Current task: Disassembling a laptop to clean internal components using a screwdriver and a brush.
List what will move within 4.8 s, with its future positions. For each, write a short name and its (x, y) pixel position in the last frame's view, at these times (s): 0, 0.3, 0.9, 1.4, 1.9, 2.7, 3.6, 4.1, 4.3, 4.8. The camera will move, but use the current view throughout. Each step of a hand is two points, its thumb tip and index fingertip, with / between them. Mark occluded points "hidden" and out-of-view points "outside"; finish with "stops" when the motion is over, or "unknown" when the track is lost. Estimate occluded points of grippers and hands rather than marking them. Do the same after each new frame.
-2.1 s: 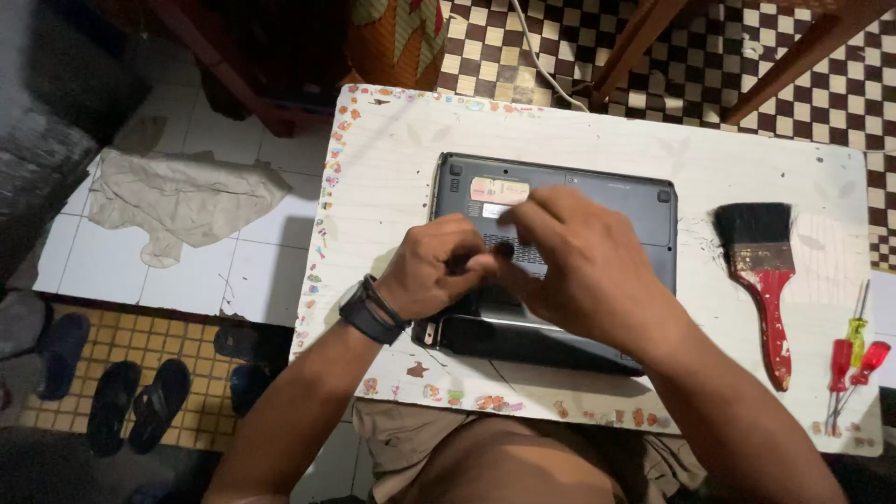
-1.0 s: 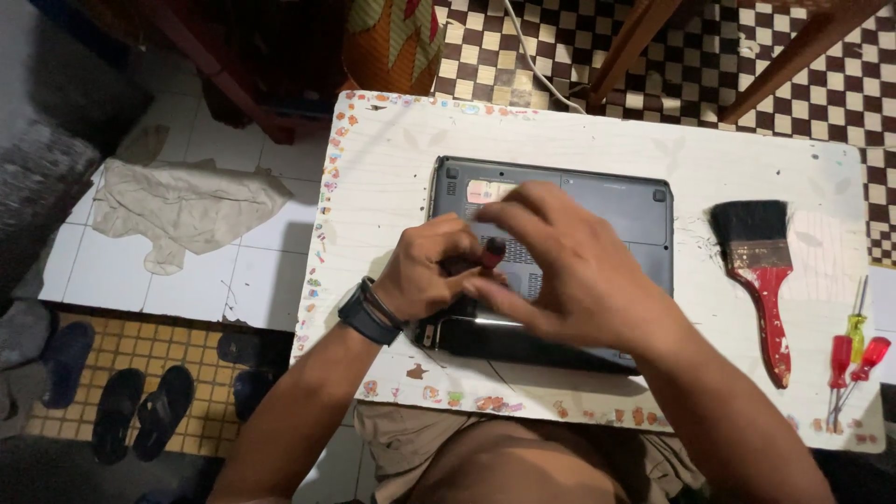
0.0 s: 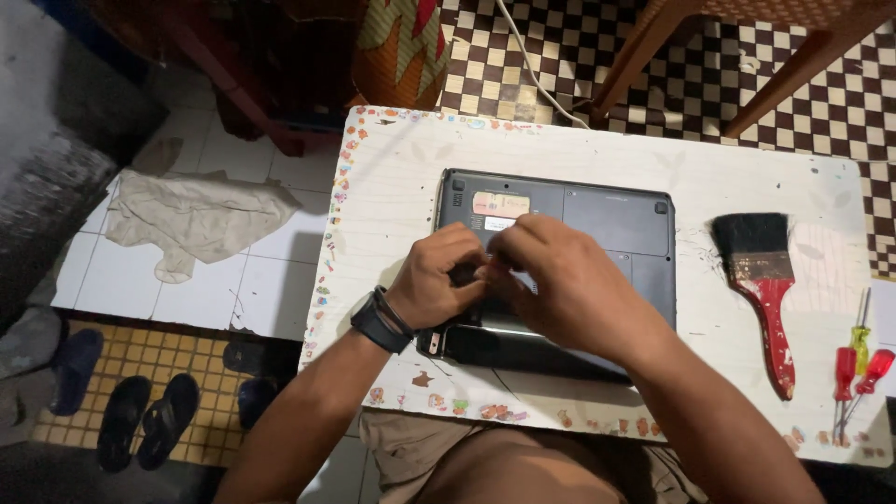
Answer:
red and black screwdriver: (490, 266) (499, 274) (485, 267) (485, 260) (503, 256) (682, 285) (696, 312) stops
red-handled paintbrush: (762, 284) (762, 284) (762, 284) (762, 284) (762, 284) (762, 284) (776, 268) (622, 335) (560, 313) (476, 281)
small black laptop cover panel: hidden hidden (466, 281) (470, 289) (484, 284) (427, 269) (446, 226) (463, 224) (457, 222) (437, 209)
left hand: (499, 271)/(479, 274) (504, 295)/(499, 281) (499, 279)/(486, 278) (472, 293)/(466, 279) (481, 290)/(481, 276) (415, 274)/(417, 266) (436, 231)/(441, 217) (453, 230)/(458, 217) (449, 228)/(452, 214) (429, 215)/(432, 204)
right hand: (490, 269)/(501, 261) (470, 305)/(474, 238) (488, 280)/(491, 266) (500, 287)/(481, 263) (548, 284)/(521, 269) (656, 321)/(671, 312) (807, 337)/(829, 338) (681, 361)/(696, 337) (568, 336)/(586, 324) (491, 304)/(487, 308)

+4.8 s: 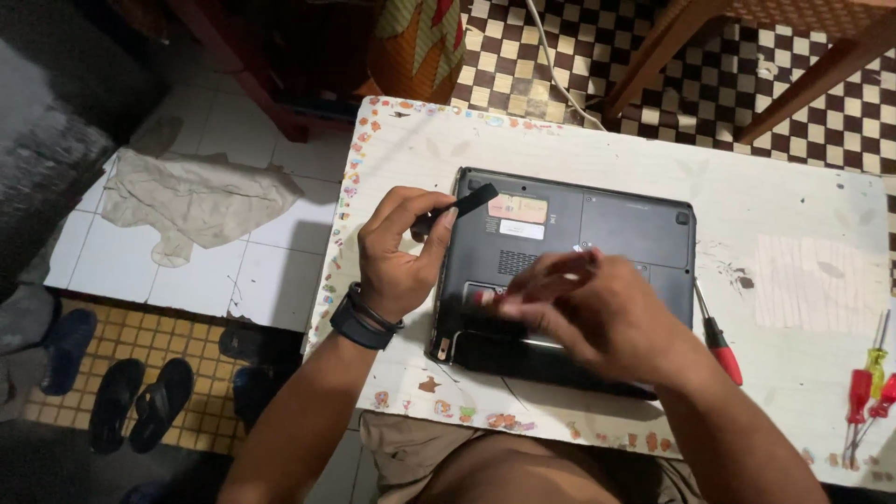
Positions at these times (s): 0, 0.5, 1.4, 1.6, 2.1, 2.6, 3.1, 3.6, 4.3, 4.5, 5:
red-handled paintbrush: (515, 297) (532, 312) (546, 347) (558, 330) (567, 266) (576, 254) (579, 270) (587, 322) (595, 266) (588, 300) (616, 236)
small black laptop cover panel: (458, 209) (476, 218) (491, 234) (489, 227) (490, 228) (493, 246) (500, 246) (501, 239) (508, 246) (502, 239) (509, 254)
left hand: (448, 214)/(451, 202) (469, 225)/(474, 213) (472, 241)/(488, 233) (466, 236)/(488, 222) (464, 251)/(494, 223) (489, 261)/(491, 207) (489, 260)/(497, 208) (490, 249)/(488, 203) (494, 246)/(497, 203) (482, 243)/(483, 203) (493, 251)/(500, 218)
right hand: (512, 312)/(506, 315) (542, 330)/(541, 328) (515, 383)/(513, 345) (555, 363)/(533, 333) (583, 293)/(566, 280) (590, 298)/(581, 270) (606, 309)/(590, 288) (600, 337)/(594, 330) (603, 320)/(590, 279) (600, 352)/(577, 318) (637, 287)/(628, 260)

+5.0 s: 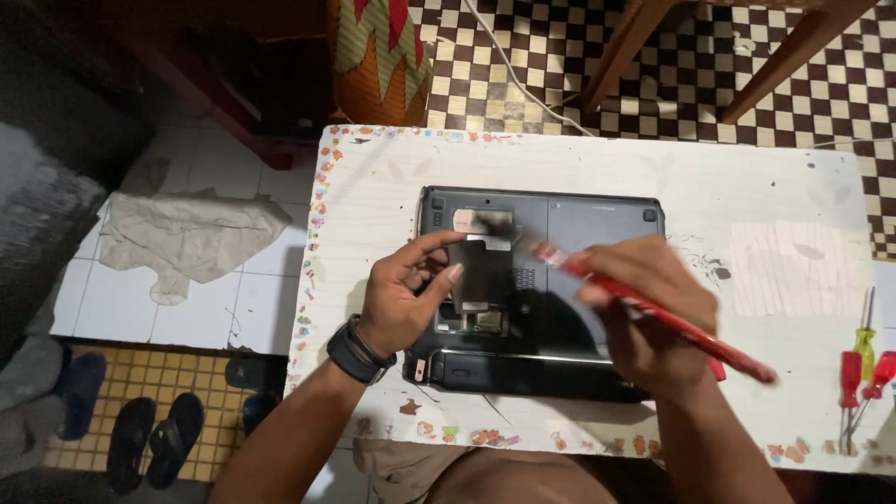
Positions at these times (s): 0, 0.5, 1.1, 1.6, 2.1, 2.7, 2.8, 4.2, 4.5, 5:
red and black screwdriver: (715, 367) (715, 367) (715, 367) (715, 367) (715, 367) (715, 367) (715, 367) (678, 341) (606, 352) (422, 309)
red-handled paintbrush: (554, 256) (718, 234) (750, 299) (740, 300) stops
small black laptop cover panel: (469, 274) (462, 278) (465, 288) (475, 307) (474, 318) (474, 318) (473, 317) (474, 317) (475, 318) (470, 325)
left hand: (457, 270)/(460, 237) (448, 270)/(460, 249) (445, 289)/(458, 257) (460, 308)/(468, 298) (461, 316)/(465, 310) (466, 315)/(469, 306) (466, 313)/(468, 303) (469, 334)/(462, 303) stops
right hand: (587, 302)/(579, 274) (733, 278)/(751, 251) (759, 393)/(739, 309) (769, 369)/(726, 324) (754, 356)/(734, 318) (713, 350)/(716, 313) (700, 368)/(711, 320) (691, 360)/(716, 355) (713, 341)/(729, 327) (504, 313)/(511, 293)

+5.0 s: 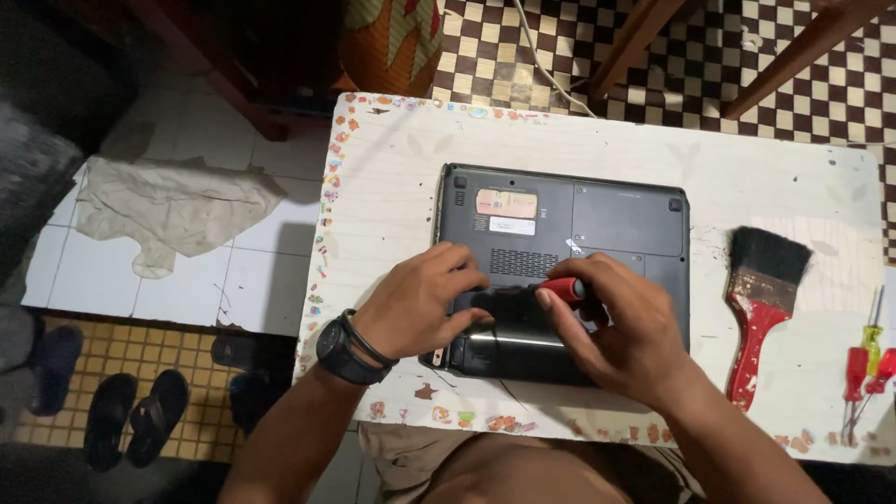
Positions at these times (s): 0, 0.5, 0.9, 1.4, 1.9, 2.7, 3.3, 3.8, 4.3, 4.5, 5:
red and black screwdriver: (556, 290) (537, 285) (520, 295) (519, 292) (515, 290) (519, 288) (524, 289) (528, 290) (522, 299) (520, 299) (514, 300)
left hand: (490, 318)/(486, 288) (483, 316)/(487, 288) (491, 316)/(482, 286) (506, 294)/(502, 293) (510, 300)/(514, 275) (507, 286)/(495, 291) (506, 296)/(501, 291) (479, 298)/(477, 287) (489, 301)/(479, 295) (486, 298)/(473, 297) (504, 307)/(520, 299)
right hand: (542, 299)/(550, 279) (530, 294)/(528, 270) (523, 308)/(511, 282) (510, 296)/(532, 289) (509, 305)/(498, 273) (510, 289)/(536, 292) (499, 313)/(479, 293) (517, 297)/(499, 265) (528, 300)/(493, 283) (496, 318)/(475, 294) (526, 319)/(476, 260)

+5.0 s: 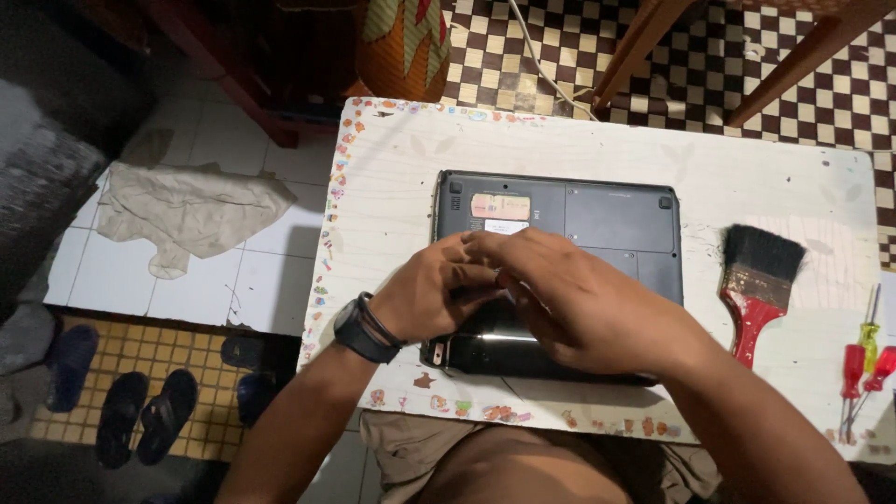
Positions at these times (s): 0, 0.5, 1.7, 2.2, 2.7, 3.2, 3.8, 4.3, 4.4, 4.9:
red and black screwdriver: (501, 279) (494, 282) (485, 267) (516, 276) (522, 281) (506, 283) (518, 276) hidden hidden hidden
left hand: (499, 296)/(514, 288) (500, 305)/(493, 291) (505, 288)/(491, 280) (501, 309)/(492, 270) (483, 314)/(470, 286) (491, 309)/(464, 294) (505, 393)/(477, 289) (498, 388)/(484, 286) stops
right hand: (516, 302)/(469, 245) (490, 310)/(473, 270) (506, 280)/(516, 282) (496, 288)/(509, 271) (512, 297)/(517, 268) (509, 294)/(503, 279) (498, 282)/(517, 270) (517, 313)/(470, 275) (517, 308)/(469, 262) (516, 320)/(468, 270)

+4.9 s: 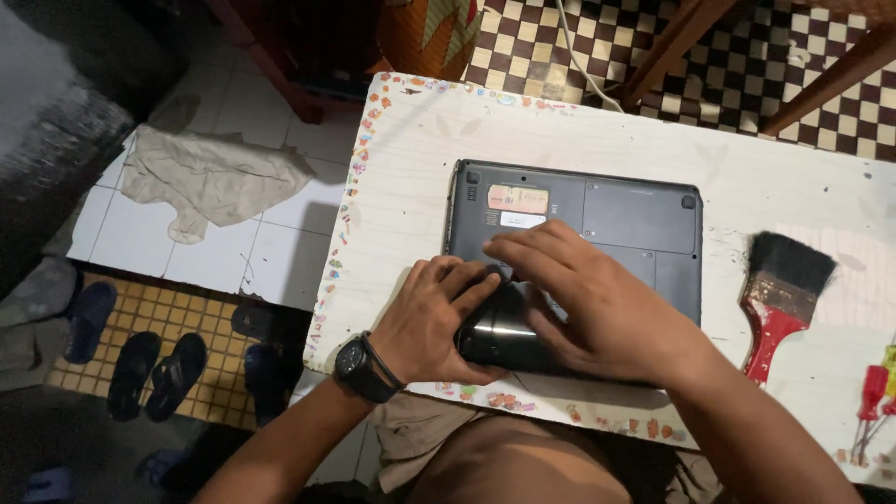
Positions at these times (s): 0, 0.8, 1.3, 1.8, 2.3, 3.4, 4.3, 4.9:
red and black screwdriver: hidden hidden (515, 272) (524, 276) (525, 274) (526, 269) (532, 268) (520, 273)
left hand: (503, 378)/(498, 278) (502, 333)/(502, 265) (519, 298)/(512, 271) (525, 288)/(527, 277) (545, 305)/(514, 278) (520, 288)/(541, 216) (526, 301)/(540, 219) (525, 324)/(516, 261)
right hand: (530, 306)/(486, 252) (518, 296)/(481, 256) (515, 288)/(512, 269) (537, 292)/(507, 263) (510, 312)/(515, 255) (508, 300)/(525, 254) (520, 285)/(514, 254) (514, 276)/(529, 276)

